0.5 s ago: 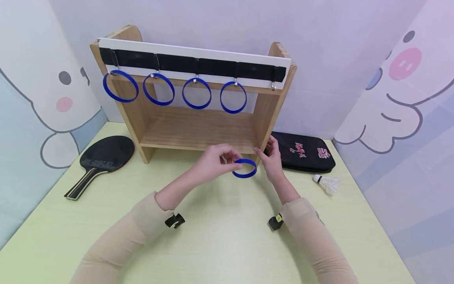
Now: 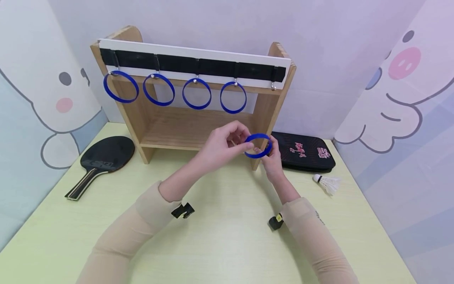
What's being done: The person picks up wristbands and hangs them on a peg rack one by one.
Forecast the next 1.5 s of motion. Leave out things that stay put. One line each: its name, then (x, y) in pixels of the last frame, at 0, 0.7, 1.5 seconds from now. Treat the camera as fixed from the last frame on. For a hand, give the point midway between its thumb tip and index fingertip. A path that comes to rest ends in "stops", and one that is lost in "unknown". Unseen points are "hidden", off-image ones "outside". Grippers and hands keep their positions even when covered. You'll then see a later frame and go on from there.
blue wristband: (258, 146) (267, 102) (267, 102)
left hand: (251, 142) (256, 105) (258, 105)

